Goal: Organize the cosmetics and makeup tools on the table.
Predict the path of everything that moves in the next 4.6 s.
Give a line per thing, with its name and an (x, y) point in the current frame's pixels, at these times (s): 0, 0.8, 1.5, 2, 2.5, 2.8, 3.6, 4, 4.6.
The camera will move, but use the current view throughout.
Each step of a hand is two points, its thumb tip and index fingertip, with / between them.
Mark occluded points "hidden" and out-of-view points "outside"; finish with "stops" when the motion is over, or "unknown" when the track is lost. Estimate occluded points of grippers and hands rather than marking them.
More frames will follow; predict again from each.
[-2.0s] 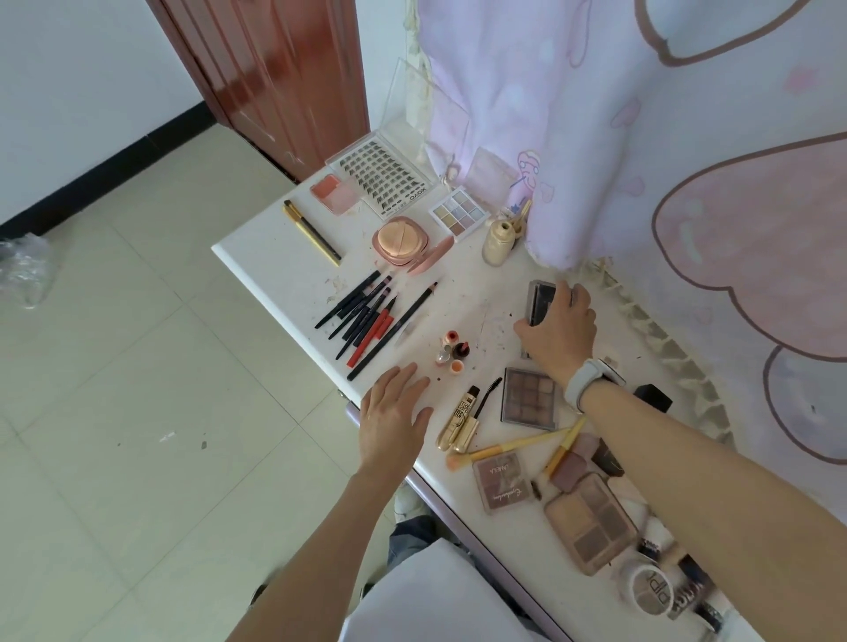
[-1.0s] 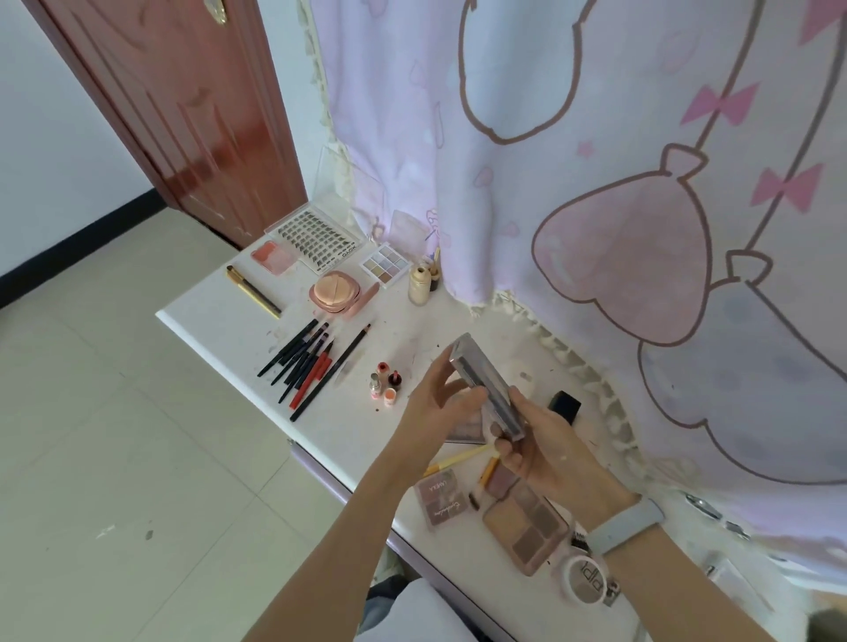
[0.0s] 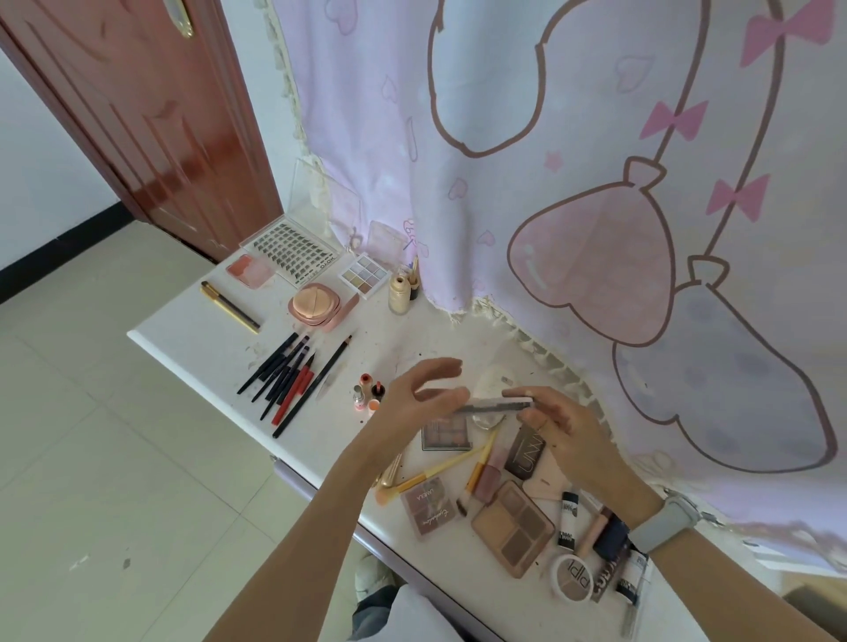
silver mirrored powder compact: (495, 405) (480, 421) (482, 370) (453, 324) (449, 319) (452, 316) stops
nine-pan brown eyeshadow palette: (446, 433) (446, 433) (446, 433) (446, 433) (446, 433) (446, 433) (439, 413) (442, 426) (425, 461)
left hand: (472, 389)/(466, 362) (488, 387)/(471, 355) (450, 343)/(450, 342) (445, 334)/(431, 332) (443, 338)/(420, 329) (449, 331)/(428, 325) (404, 417)/(412, 408) (435, 403)/(445, 396) (432, 450)/(420, 421)
right hand: (517, 408)/(503, 392) (493, 419)/(471, 405) (495, 365)/(480, 361) (480, 303)/(476, 310) (494, 325)/(476, 305) (499, 341)/(480, 318) (435, 435)/(436, 375) (435, 460)/(441, 385) (438, 466)/(424, 451)

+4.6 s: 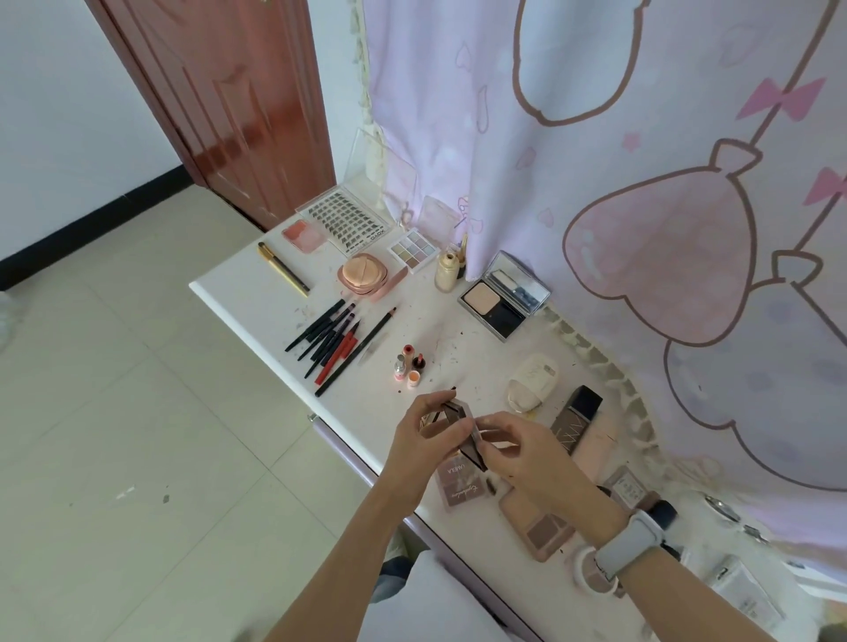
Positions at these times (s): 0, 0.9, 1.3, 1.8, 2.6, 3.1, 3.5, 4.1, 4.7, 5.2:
nine-pan brown eyeshadow palette: (462, 434) (491, 381) (500, 349) (527, 353) (534, 349) stops
white rounded bottle: (535, 379) (535, 379) (535, 379) (535, 379) (546, 385) (555, 394) (532, 382) (492, 377) (452, 307) (433, 285)
shiny rose-silver bottle cap: (523, 398) (523, 398) (523, 398) (523, 398) (530, 409) (523, 399) (485, 383) (448, 370) (349, 356) (350, 371)
left hand: (471, 423)/(460, 395) (470, 370)/(482, 358) (487, 337)/(468, 330) (533, 360)/(518, 359) (499, 390)/(500, 376) (552, 405)/(528, 373) (487, 361)/(494, 379) (461, 361)/(461, 351) (341, 343)/(335, 340) (341, 360)/(337, 359)
right hand: (475, 440)/(462, 424) (544, 363)/(536, 356) (554, 325)/(547, 320) (583, 328)/(575, 328) (529, 393)/(559, 351) (544, 378)/(536, 397) (529, 373)/(535, 362) (491, 383)/(497, 347) (448, 318)/(463, 304) (429, 298)/(447, 292)

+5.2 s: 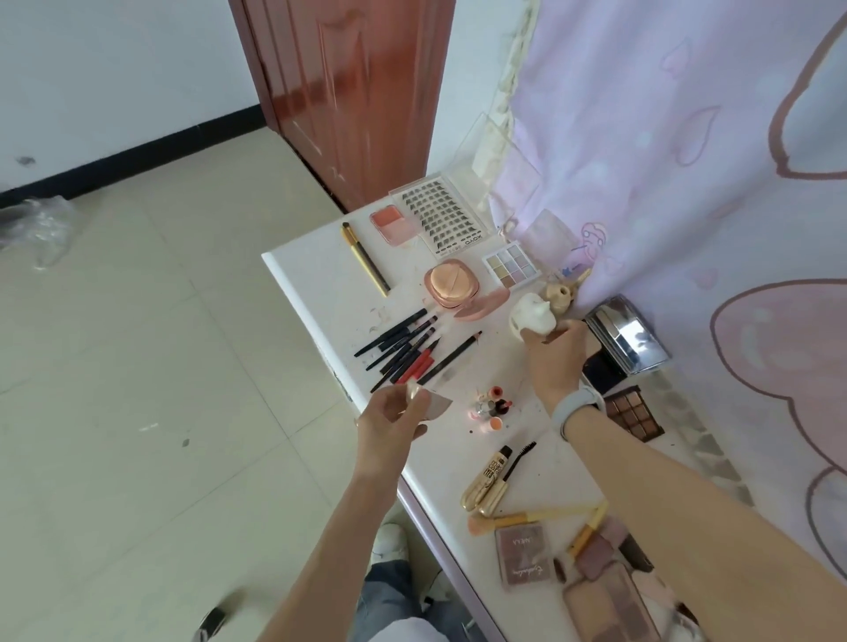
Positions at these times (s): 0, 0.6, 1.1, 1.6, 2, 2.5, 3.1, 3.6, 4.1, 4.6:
shiny rose-silver bottle cap: (429, 402) (492, 361) (538, 349) (513, 357) (509, 347) (508, 335) stops
yellow brush with golden bristles: (528, 516) (528, 516) (528, 516) (528, 516) (528, 516) (528, 516) (531, 505) (521, 433) (387, 346) (345, 262)
left hand: (423, 390)/(415, 385) (483, 358)/(474, 352) (440, 404)/(440, 377) (441, 492)/(449, 448) (444, 488)/(452, 443) (451, 459)/(454, 420) (443, 459)/(450, 430) (468, 443)/(470, 422) (351, 353)/(353, 351) (335, 320)/(313, 278)
right hand: (524, 330)/(545, 327) (506, 367)/(505, 345) (530, 348)/(537, 348) (527, 393)/(533, 367) (530, 401)/(518, 358) (552, 418)/(540, 390) (576, 542)/(555, 502) (548, 471)/(544, 465) (411, 385)/(408, 381) (369, 281)/(373, 273)

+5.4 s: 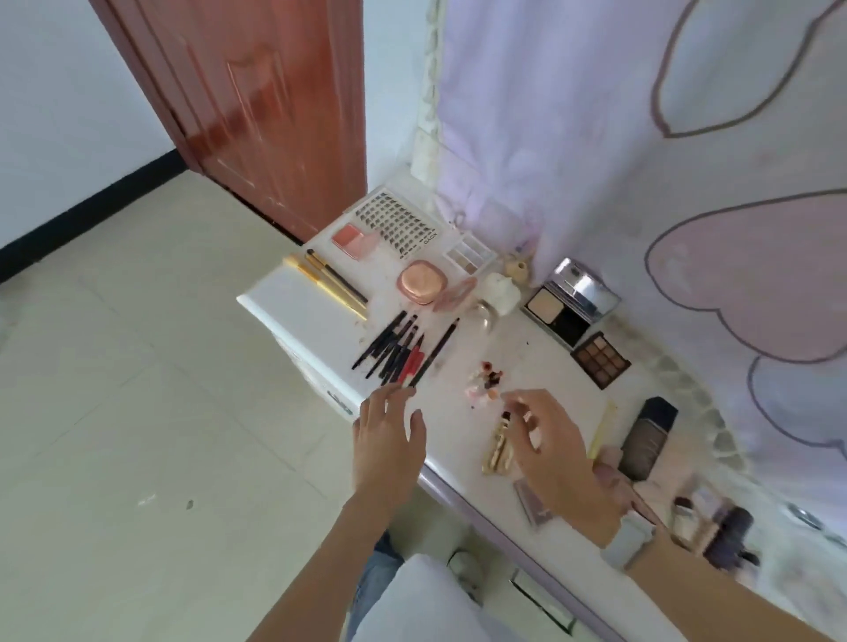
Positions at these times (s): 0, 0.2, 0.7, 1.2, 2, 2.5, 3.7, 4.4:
yellow brush with brown bristles: (598, 438) (598, 438) (589, 463) (600, 451) (323, 300) stops
small pink palette with clear lid: (532, 502) (532, 502) (532, 502) (532, 502) hidden hidden (568, 548) (592, 554)
left hand: (412, 410)/(410, 388) (497, 495)/(493, 466) (519, 520)/(470, 468) (502, 506)/(474, 471) (323, 358)/(291, 323) (321, 356)/(290, 323) (546, 520)/(543, 513) (621, 589)/(598, 515)
right hand: (505, 409)/(493, 396) (602, 500)/(594, 494) (619, 419)/(587, 408) (656, 410)/(632, 410) (349, 307)/(353, 304) (354, 319)/(355, 308) (574, 588)/(586, 496) (593, 548)/(579, 529)

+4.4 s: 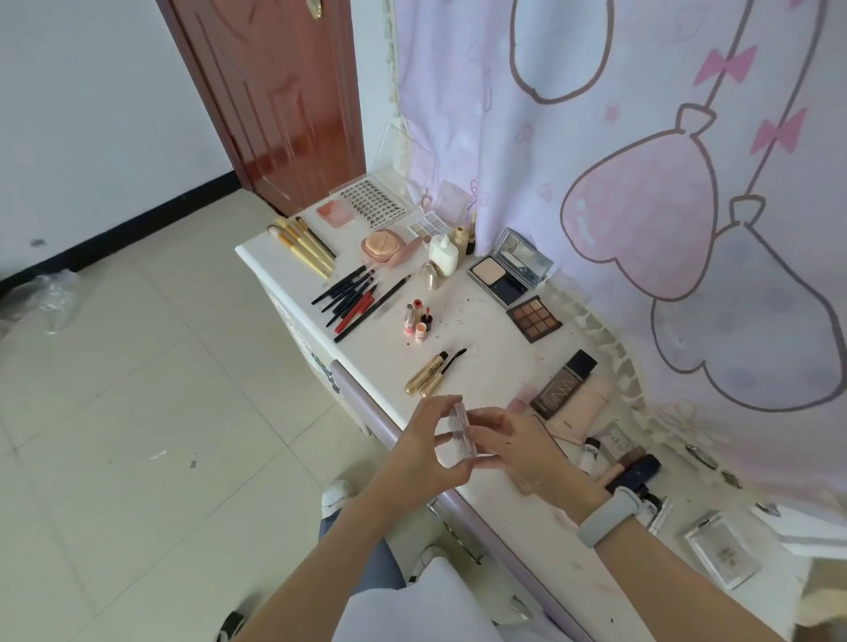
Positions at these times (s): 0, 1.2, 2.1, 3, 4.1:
small pink palette with clear lid: (462, 432) (521, 361) (557, 343) (564, 344) (564, 344)
left hand: (477, 456)/(466, 395) (535, 377)/(507, 333) (555, 351)/(544, 354) (568, 365)/(544, 343) (481, 395)/(483, 380)
right hand: (464, 428)/(457, 416) (553, 341)/(545, 338) (603, 319)/(595, 321) (615, 329)/(592, 297) (533, 400)/(513, 381)

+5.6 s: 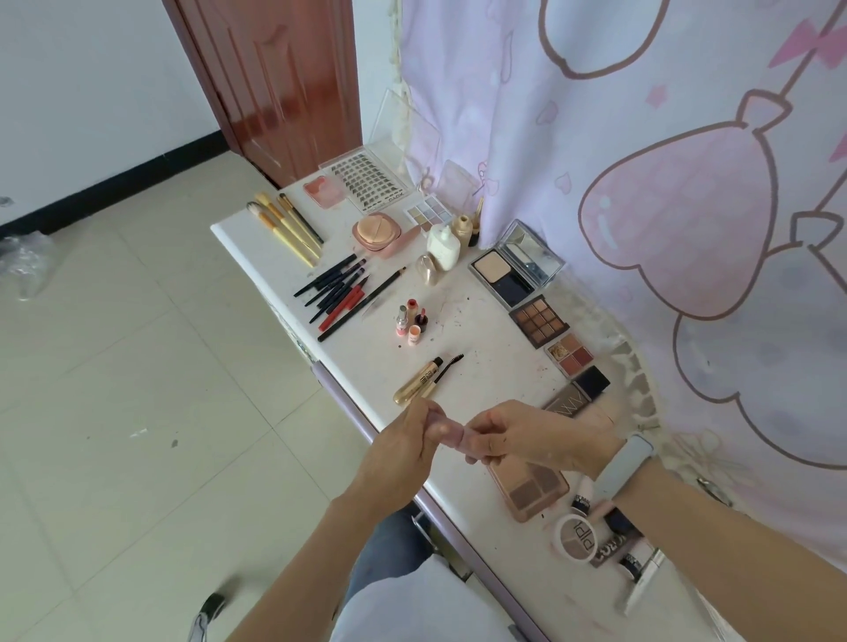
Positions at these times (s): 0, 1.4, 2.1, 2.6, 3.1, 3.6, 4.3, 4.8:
pink lip gloss tube: (443, 429) (433, 413) (422, 429) (360, 391) (373, 347) (382, 337) stops
pink lip gloss applicator cap: (471, 442) (469, 421) (457, 415) (473, 349) (400, 354) (404, 356) (401, 348) (401, 348)
left hand: (446, 416)/(443, 416) (439, 418)/(442, 391) (440, 416)/(439, 436) (372, 391)/(372, 390) (376, 356)/(379, 338) (380, 351)/(385, 319) (378, 377)/(375, 353) (471, 476)/(491, 445)
right hand: (453, 439)/(457, 449) (456, 422)/(450, 410) (455, 416)/(444, 403) (466, 360)/(468, 342) (397, 360)/(405, 348) (399, 375)/(413, 358) (471, 384)/(475, 366) (579, 369)/(604, 385)

